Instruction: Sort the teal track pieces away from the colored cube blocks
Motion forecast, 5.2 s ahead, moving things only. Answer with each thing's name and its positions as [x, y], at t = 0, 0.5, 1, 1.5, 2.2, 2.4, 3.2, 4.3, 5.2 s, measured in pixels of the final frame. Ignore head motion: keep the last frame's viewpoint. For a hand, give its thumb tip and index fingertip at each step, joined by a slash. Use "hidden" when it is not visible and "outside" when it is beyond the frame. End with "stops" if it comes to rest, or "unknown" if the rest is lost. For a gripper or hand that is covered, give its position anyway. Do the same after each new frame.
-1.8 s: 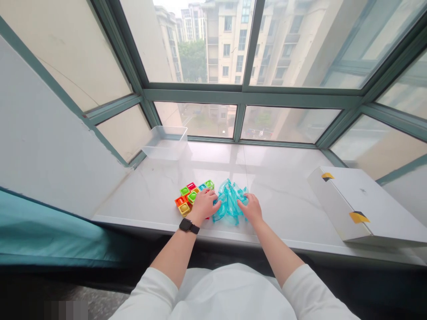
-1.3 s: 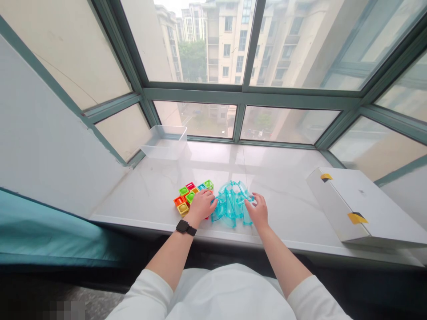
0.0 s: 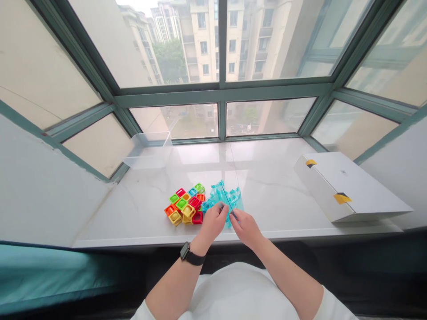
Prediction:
long wavy teal track piece: [225, 201] [228, 202] [243, 194] [281, 184] stops
left hand: [227, 205]/[227, 213] [217, 188]/[223, 199] [235, 193]/[233, 192] [208, 203]/[207, 197] [201, 201]/[200, 195] [200, 202]/[200, 196] [204, 206]/[205, 201] [201, 204]/[202, 197] [229, 212]/[232, 203]
right hand: [231, 214]/[233, 223] [235, 215]/[233, 209] [249, 211]/[251, 199] [281, 192]/[285, 189] [280, 192]/[285, 188] [280, 191]/[285, 188] [277, 198]/[276, 196] [244, 200]/[241, 198] [241, 203]/[237, 197]

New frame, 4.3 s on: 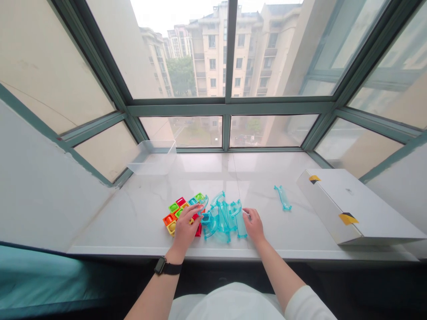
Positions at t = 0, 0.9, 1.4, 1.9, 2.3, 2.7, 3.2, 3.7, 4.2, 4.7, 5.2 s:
curved teal track piece: [235, 209] [235, 209] [238, 209] [246, 208] [247, 208] [255, 207] [240, 207] [236, 209] [236, 214] [268, 200] [264, 197]
left hand: [201, 215]/[203, 209] [229, 226]/[233, 217] [239, 226]/[232, 210] [236, 227]/[232, 213] [231, 224]/[233, 217] [223, 228]/[227, 223] [238, 220]/[237, 213] [231, 219]/[231, 221] [233, 216]/[236, 215] [224, 217]/[227, 215] [202, 215]/[203, 213]
right hand: [245, 214]/[242, 211] [242, 217]/[238, 210] [243, 217]/[242, 213] [246, 212]/[247, 214] [246, 212]/[245, 208] [253, 214]/[255, 205] [243, 226]/[241, 208] [232, 225]/[234, 206] [235, 231]/[233, 215] [269, 215]/[267, 210] [266, 209]/[263, 206]

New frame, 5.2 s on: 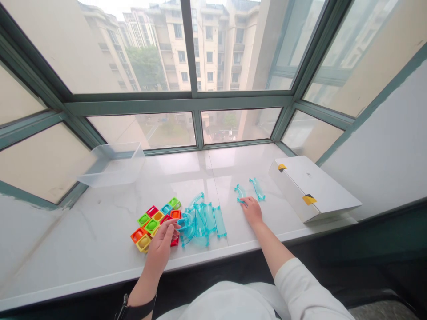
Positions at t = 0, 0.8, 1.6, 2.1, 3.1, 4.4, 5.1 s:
left hand: [173, 225]/[177, 222] [173, 225]/[178, 221] [172, 226]/[176, 223] [173, 228]/[178, 224] [178, 231]/[180, 226] [197, 237]/[196, 223] [196, 225]/[197, 226]
right hand: [243, 203]/[240, 200] [244, 204]/[242, 200] [260, 203]/[263, 197] [259, 205]/[262, 199] [259, 207]/[261, 200] [209, 228]/[206, 223] [202, 241]/[196, 238]

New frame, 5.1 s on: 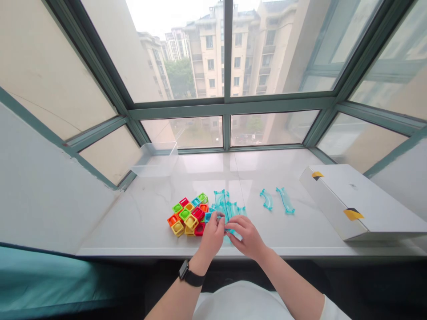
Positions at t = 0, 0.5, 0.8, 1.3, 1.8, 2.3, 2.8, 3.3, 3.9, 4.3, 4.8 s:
long wavy teal track piece: [222, 206] [215, 217] [219, 218] [225, 211] [230, 210] [240, 210] [301, 196] [286, 195] stops
left hand: [225, 217]/[225, 219] [206, 203]/[216, 212] [215, 210]/[218, 209] [220, 209]/[221, 214] [211, 205]/[226, 213] [225, 208]/[236, 216] [210, 215]/[207, 220] [201, 218]/[204, 222] [202, 219]/[205, 223] stops
right hand: [230, 232]/[224, 229] [233, 232]/[225, 233] [229, 234]/[226, 221] [236, 226]/[230, 217] [243, 225]/[237, 217] [254, 225]/[248, 219] [302, 214]/[304, 209] [289, 204]/[289, 203] [286, 205]/[286, 204] [286, 207]/[288, 203] [286, 207]/[289, 202]

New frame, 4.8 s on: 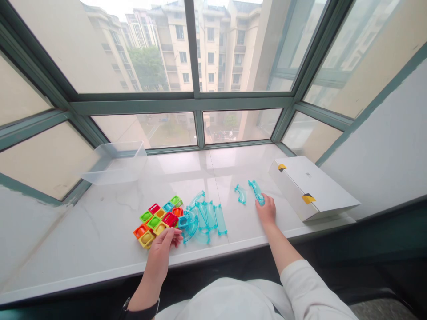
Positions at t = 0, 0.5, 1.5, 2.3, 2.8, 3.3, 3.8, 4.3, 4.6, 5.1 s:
curved teal track piece: hidden hidden [193, 215] [182, 211] [188, 204] [208, 212] [208, 217] [213, 219] [208, 212] [227, 201]
left hand: [175, 228]/[180, 232] [173, 230]/[179, 234] [195, 221]/[192, 214] [174, 215]/[176, 213] [186, 224]/[190, 214] [208, 237]/[205, 219] [205, 230]/[209, 229] [208, 233]/[213, 234] [204, 223]/[206, 224] [221, 215]/[224, 209]
right hand: [258, 200]/[261, 195] [258, 200]/[264, 194] [222, 225]/[220, 217] [223, 225]/[222, 218] [224, 218]/[220, 215] [213, 218]/[211, 217] [211, 220]/[212, 225] [220, 208]/[220, 225] [213, 228]/[214, 209] [227, 222]/[224, 215]

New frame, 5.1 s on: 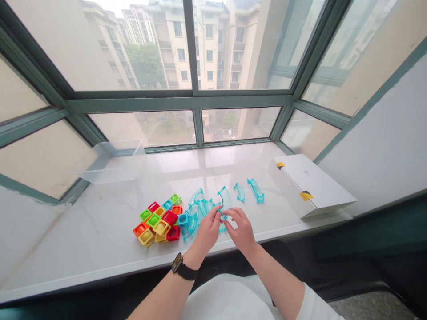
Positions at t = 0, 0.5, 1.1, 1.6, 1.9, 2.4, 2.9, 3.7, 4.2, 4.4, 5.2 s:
curved teal track piece: [225, 198] [243, 190] [239, 188] [239, 188] [240, 188] [239, 189] [240, 189] stops
left hand: [220, 213]/[223, 206] [232, 217]/[234, 206] [237, 199]/[236, 193] [237, 199]/[237, 195] [236, 198]/[237, 195] [236, 197]/[237, 196] [236, 197]/[238, 196] [236, 197]/[238, 196] [235, 197]/[238, 197] [235, 198]/[238, 197] [186, 220]/[186, 216]
right hand: [226, 219]/[223, 212] [251, 205]/[247, 203] [245, 199]/[241, 196] [244, 200]/[240, 197] [244, 200]/[240, 197] [244, 201]/[240, 197] [245, 201]/[244, 193] stops

